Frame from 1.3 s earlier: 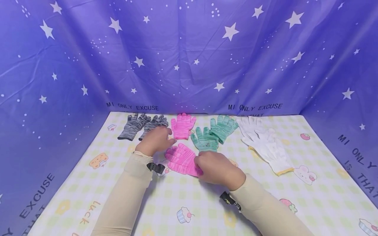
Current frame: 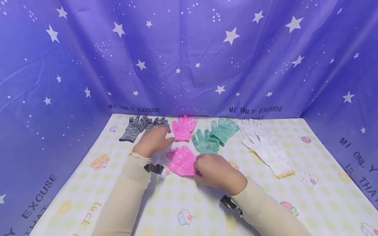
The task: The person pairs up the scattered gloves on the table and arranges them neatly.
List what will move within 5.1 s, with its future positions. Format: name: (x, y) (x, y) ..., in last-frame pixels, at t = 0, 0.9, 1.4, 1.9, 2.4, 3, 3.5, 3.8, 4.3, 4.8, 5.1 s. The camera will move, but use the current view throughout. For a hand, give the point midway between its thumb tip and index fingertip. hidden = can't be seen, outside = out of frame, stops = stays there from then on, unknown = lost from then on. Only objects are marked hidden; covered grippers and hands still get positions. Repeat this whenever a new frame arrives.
pink knit glove: (183, 162) (176, 169) (170, 175) (166, 177) (163, 179) (154, 182) (147, 185) (146, 185) (144, 185) (143, 186) (142, 187)
left hand: (177, 136) (163, 144) (155, 151) (149, 155) (145, 158) (140, 162) (136, 181) (138, 182) (137, 182) (138, 180) (135, 177)
right hand: (205, 175) (185, 186) (175, 195) (162, 205) (151, 208) (135, 208) (132, 216) (132, 217) (135, 215) (138, 219) (139, 219)

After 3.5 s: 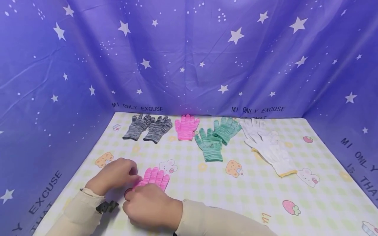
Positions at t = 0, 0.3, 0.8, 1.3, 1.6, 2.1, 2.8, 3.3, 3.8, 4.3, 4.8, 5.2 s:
pink knit glove: (152, 182) (152, 182) (150, 182) (148, 184) (147, 184) (142, 187) (136, 191) stops
left hand: (141, 178) (143, 180) (142, 179) (142, 178) (140, 175) (135, 173) (133, 173) (144, 168) (139, 173) (133, 179) (130, 178) (129, 178)
right hand: (137, 213) (137, 214) (141, 212) (144, 216) (145, 216) (139, 218) (137, 208) (167, 162) (181, 143) (188, 136) (195, 136) (196, 135)

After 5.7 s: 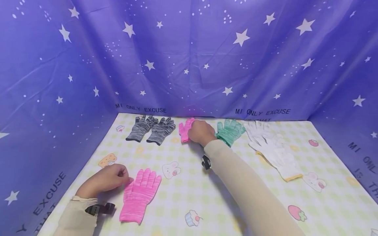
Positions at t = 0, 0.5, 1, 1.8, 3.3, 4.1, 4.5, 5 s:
pink knit glove: (187, 130) (183, 132) (179, 137) (177, 159) (171, 196) stops
right hand: (199, 133) (195, 129) (192, 133) (191, 155) (186, 206) (186, 213) (185, 214) (192, 207)

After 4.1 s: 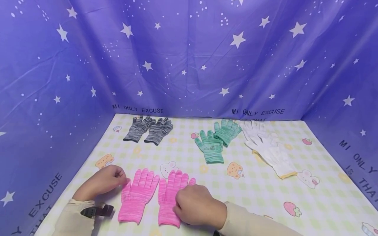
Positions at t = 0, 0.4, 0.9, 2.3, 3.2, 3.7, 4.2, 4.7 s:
pink knit glove: (172, 195) (172, 195) (173, 196) (165, 184) (142, 183) (137, 184) (134, 187) (132, 191)
left hand: (130, 182) (130, 182) (128, 179) (122, 177) (136, 178) (134, 177) (130, 177) (127, 180)
right hand: (185, 211) (184, 212) (191, 205) (179, 186) (154, 185) (151, 185) (151, 188) (151, 195)

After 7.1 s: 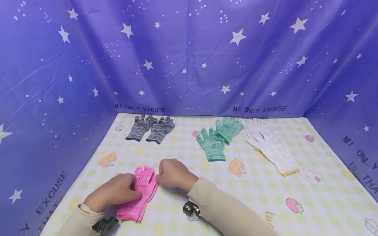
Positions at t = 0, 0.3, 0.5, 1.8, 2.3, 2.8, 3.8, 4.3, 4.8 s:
gray and black knit glove: (161, 130) (161, 130) (161, 130) (161, 130) (161, 130) (161, 130) (161, 130) (164, 131) (170, 133)
left hand: (141, 194) (141, 192) (142, 193) (137, 135) (142, 141) (145, 147) (145, 155) stops
right hand: (166, 178) (166, 178) (166, 179) (166, 174) (174, 148) (170, 140) (170, 142) (176, 137) (182, 134)

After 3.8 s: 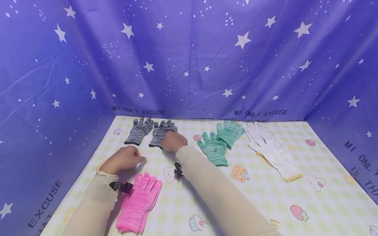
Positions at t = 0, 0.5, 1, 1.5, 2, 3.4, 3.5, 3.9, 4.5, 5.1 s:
gray and black knit glove: (162, 134) (165, 135) (172, 138) (176, 140) (182, 148) (221, 186) (223, 189) (229, 198) (230, 208) (231, 209)
left hand: (146, 161) (146, 161) (147, 159) (149, 160) (150, 161) (158, 163) (164, 166) (185, 185) (216, 212) (226, 229)
right hand: (171, 146) (177, 141) (184, 138) (186, 139) (191, 146) (235, 188) (238, 192) (244, 206) (246, 224) (249, 226)

